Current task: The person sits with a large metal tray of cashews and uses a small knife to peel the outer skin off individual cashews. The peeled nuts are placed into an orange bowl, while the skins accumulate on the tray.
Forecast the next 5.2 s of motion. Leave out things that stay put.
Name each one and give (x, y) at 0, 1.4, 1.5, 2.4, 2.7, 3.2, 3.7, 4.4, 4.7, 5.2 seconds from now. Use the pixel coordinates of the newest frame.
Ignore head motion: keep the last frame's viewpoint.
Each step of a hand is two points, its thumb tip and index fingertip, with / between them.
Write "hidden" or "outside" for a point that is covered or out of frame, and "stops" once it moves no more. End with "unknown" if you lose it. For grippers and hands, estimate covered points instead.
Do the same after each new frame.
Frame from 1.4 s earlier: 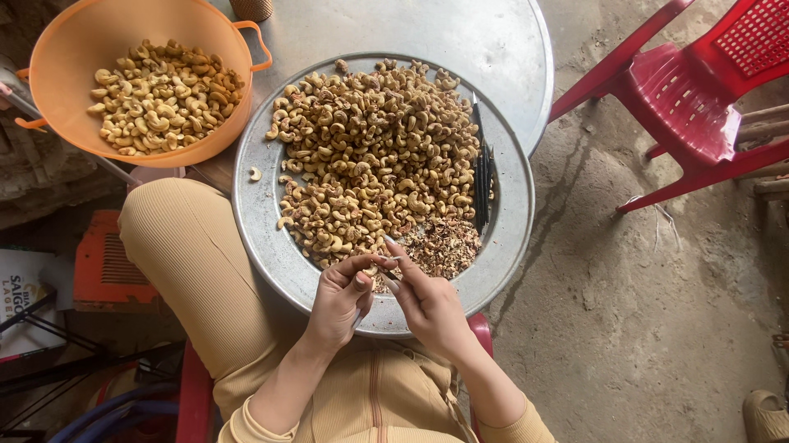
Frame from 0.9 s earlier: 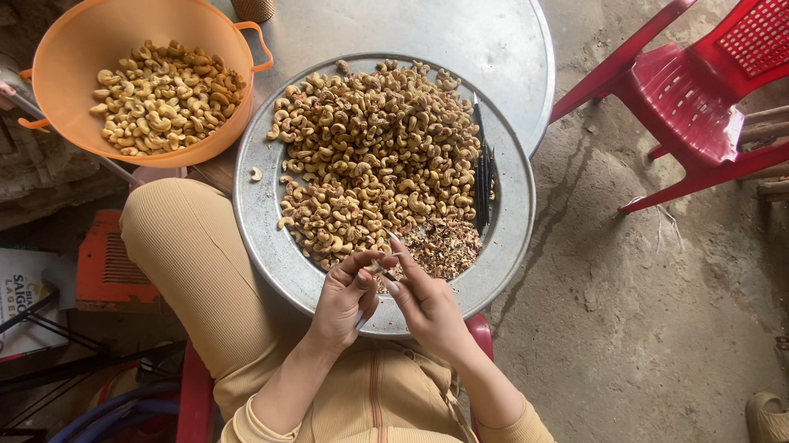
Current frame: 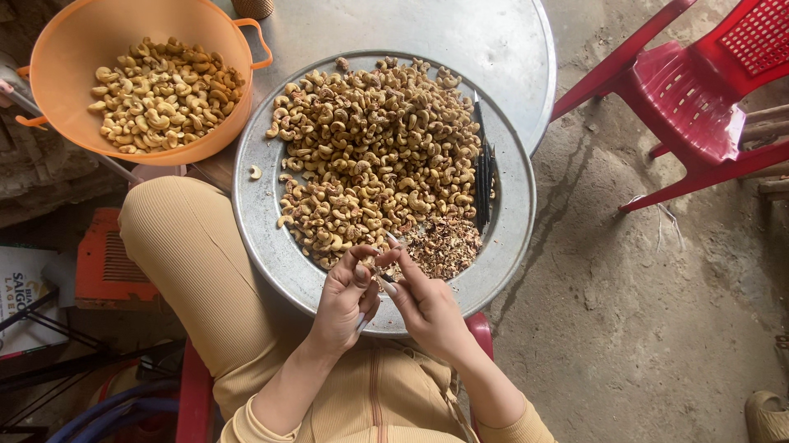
cashew nut: (369, 263) (369, 271) (368, 269) (368, 266) (355, 260) (355, 252) (364, 269) stops
left hand: (362, 262)/(377, 253) (364, 265)/(385, 255) (362, 262)/(385, 252) (363, 263)/(384, 251) (346, 253)/(360, 241) (349, 253)/(367, 247) (355, 268)/(371, 258) (361, 272)/(370, 260) stops

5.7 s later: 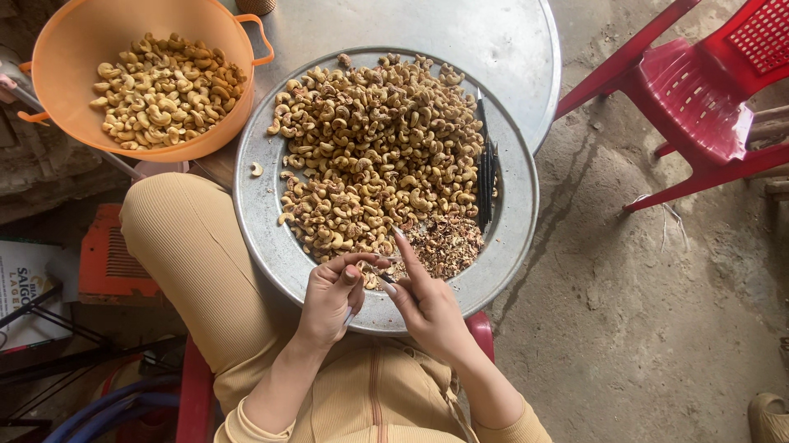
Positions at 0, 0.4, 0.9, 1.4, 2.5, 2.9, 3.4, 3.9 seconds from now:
small dark peeling knife: (383, 277) (382, 279) (376, 282) (373, 285) (378, 284) (375, 279) (379, 276) (401, 266)
cashew nut: (362, 266) (351, 260) (362, 268) (364, 270) (362, 270) (362, 272) (365, 266) (347, 255)
left hand: (355, 262)/(375, 254) (346, 263)/(358, 250) (363, 274)/(367, 262) (369, 275)/(371, 263) (376, 278)/(370, 259) (373, 277)/(371, 263) (359, 270)/(372, 257) (334, 246)/(355, 246)
right hand: (391, 288)/(399, 233) (392, 288)/(398, 232) (381, 290)/(372, 249) (384, 289)/(371, 252) (386, 292)/(376, 251) (381, 287)/(369, 253) (389, 288)/(377, 249) (405, 275)/(399, 234)

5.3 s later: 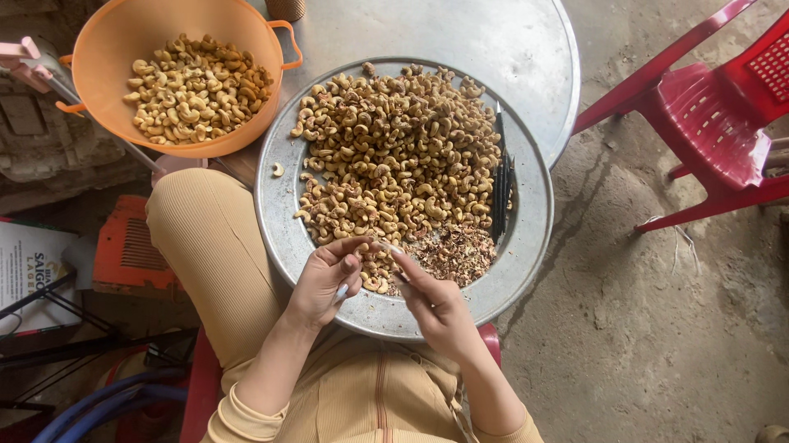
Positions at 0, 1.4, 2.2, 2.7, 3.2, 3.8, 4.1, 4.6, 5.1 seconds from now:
small dark peeling knife: (399, 276) (382, 270) (383, 273) (384, 273) (386, 273) (384, 281) stops
cashew nut: (374, 246) (375, 265) (375, 267) (371, 266) (375, 266) stops
left hand: (358, 253)/(372, 235) (378, 268)/(377, 254) (378, 274)/(376, 260) (377, 274)/(374, 252) (377, 272)/(377, 254) (372, 269)/(377, 254) (377, 272)/(379, 258) stops
right hand: (403, 290)/(392, 255) (403, 278)/(382, 249) (405, 282)/(378, 256) stops

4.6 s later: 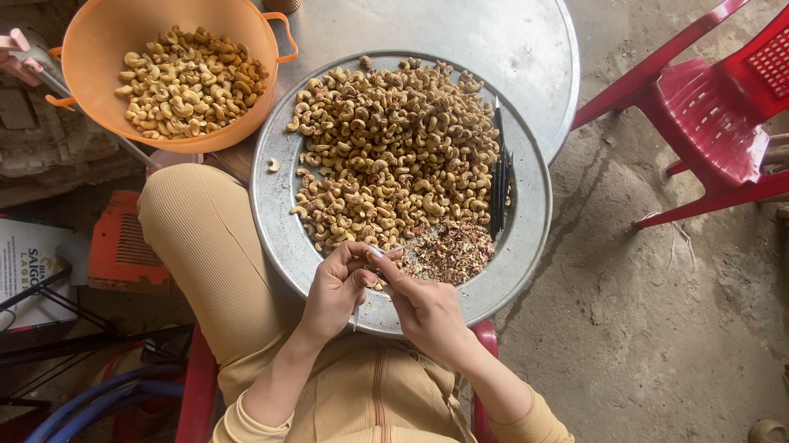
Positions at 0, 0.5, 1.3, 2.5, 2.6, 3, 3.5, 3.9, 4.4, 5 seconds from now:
small dark peeling knife: (381, 279) (383, 277) (383, 276) (392, 277) (390, 275) (384, 269) (387, 272) (384, 272) (408, 262) (420, 261)
cashew nut: (372, 268) (374, 268) (372, 267) (372, 260) (374, 261) (369, 257) (371, 259) (369, 260) (355, 247) hidden
left hand: (375, 268)/(375, 255) (378, 268)/(378, 257) (376, 269)/(379, 262) (366, 268)/(380, 257) (370, 267)/(385, 261) (369, 261)/(380, 264) (374, 262)/(379, 256) (375, 266)/(373, 262) (347, 246)/(359, 238) (360, 247)/(366, 250)
right hand: (394, 287)/(375, 255) (396, 284)/(375, 253) (401, 281)/(373, 256) (400, 283)/(398, 242) (401, 284)/(398, 245) (399, 276)/(377, 245) (396, 284)/(378, 250) (399, 279)/(377, 247) (420, 275)/(401, 245) (415, 279)/(402, 250)

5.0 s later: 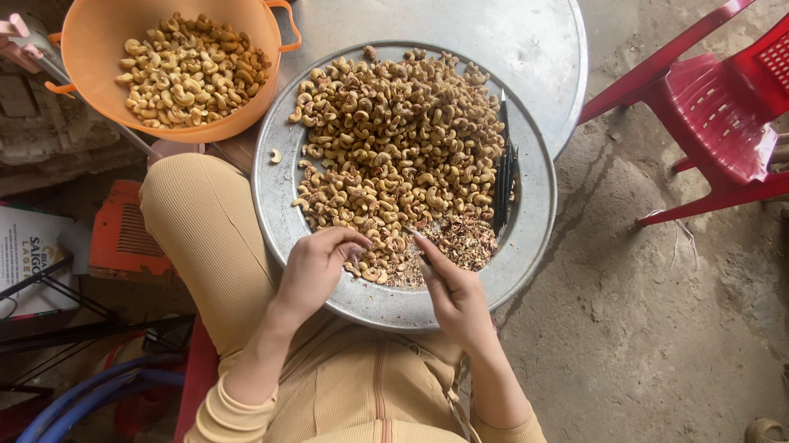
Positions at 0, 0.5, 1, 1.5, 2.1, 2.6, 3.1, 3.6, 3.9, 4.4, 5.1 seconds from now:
small dark peeling knife: (423, 257) (416, 267) (393, 271) (395, 274) (394, 278) (379, 276) (376, 268) (375, 277) (379, 270) (417, 257) (415, 263)
cashew nut: hidden hidden (354, 243) (357, 248) (354, 251) (360, 258) (363, 259) (365, 259) (365, 258) hidden hidden
left hand: (363, 242)/(369, 246) (364, 264)/(354, 263) (349, 244)/(365, 237) (352, 244)/(369, 231) (344, 250)/(368, 240) (351, 257)/(370, 245) (354, 258)/(373, 244) (353, 258)/(373, 247) (357, 256)/(375, 244) (344, 226)/(348, 212) (350, 238)/(342, 224)
right hand: (417, 276)/(405, 246) (419, 282)/(408, 253) (392, 285)/(386, 247) (392, 285)/(388, 247) (392, 288)/(393, 240) (386, 286)/(390, 227) (385, 276)/(396, 227) (381, 279)/(388, 228) (387, 280)/(398, 229) (430, 270)/(448, 224) (423, 274)/(434, 228)

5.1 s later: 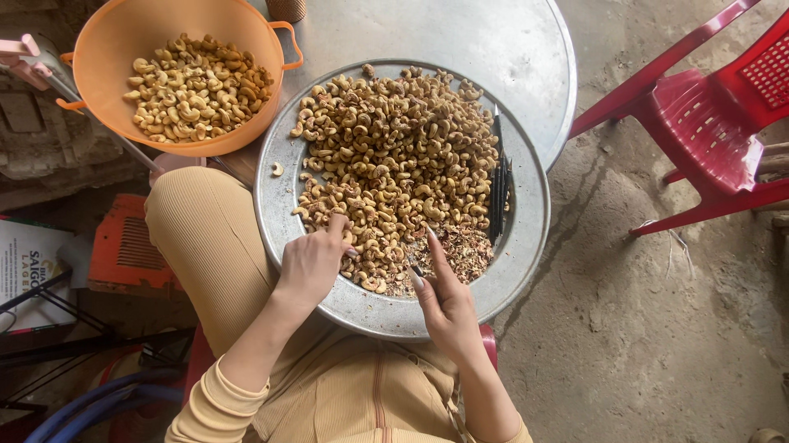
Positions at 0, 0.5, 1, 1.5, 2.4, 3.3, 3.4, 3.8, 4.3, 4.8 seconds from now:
small dark peeling knife: (415, 269) (406, 271) (385, 270) (381, 270) (385, 274) (411, 258) (416, 259) (414, 264) (410, 268) (405, 272)
cashew nut: hidden (334, 219) (370, 256) (371, 259) (370, 258) (351, 248) (335, 240) hidden hidden hidden
left hand: (351, 245)/(343, 233) (329, 221)/(345, 217) (364, 255)/(381, 246) (372, 262)/(383, 247) (362, 257)/(378, 244) (339, 238)/(366, 248) (323, 227)/(350, 247) (213, 78)/(172, 43) (354, 225)/(345, 216) (355, 240)/(360, 232)
right hand: (423, 280)/(433, 235) (409, 282)/(411, 239) (393, 280)/(378, 249) (395, 280)/(379, 248) (391, 286)/(379, 247) (413, 273)/(402, 238) (418, 274)/(409, 237) (412, 274)/(408, 238) (409, 280)/(399, 251) (408, 285)/(400, 253)

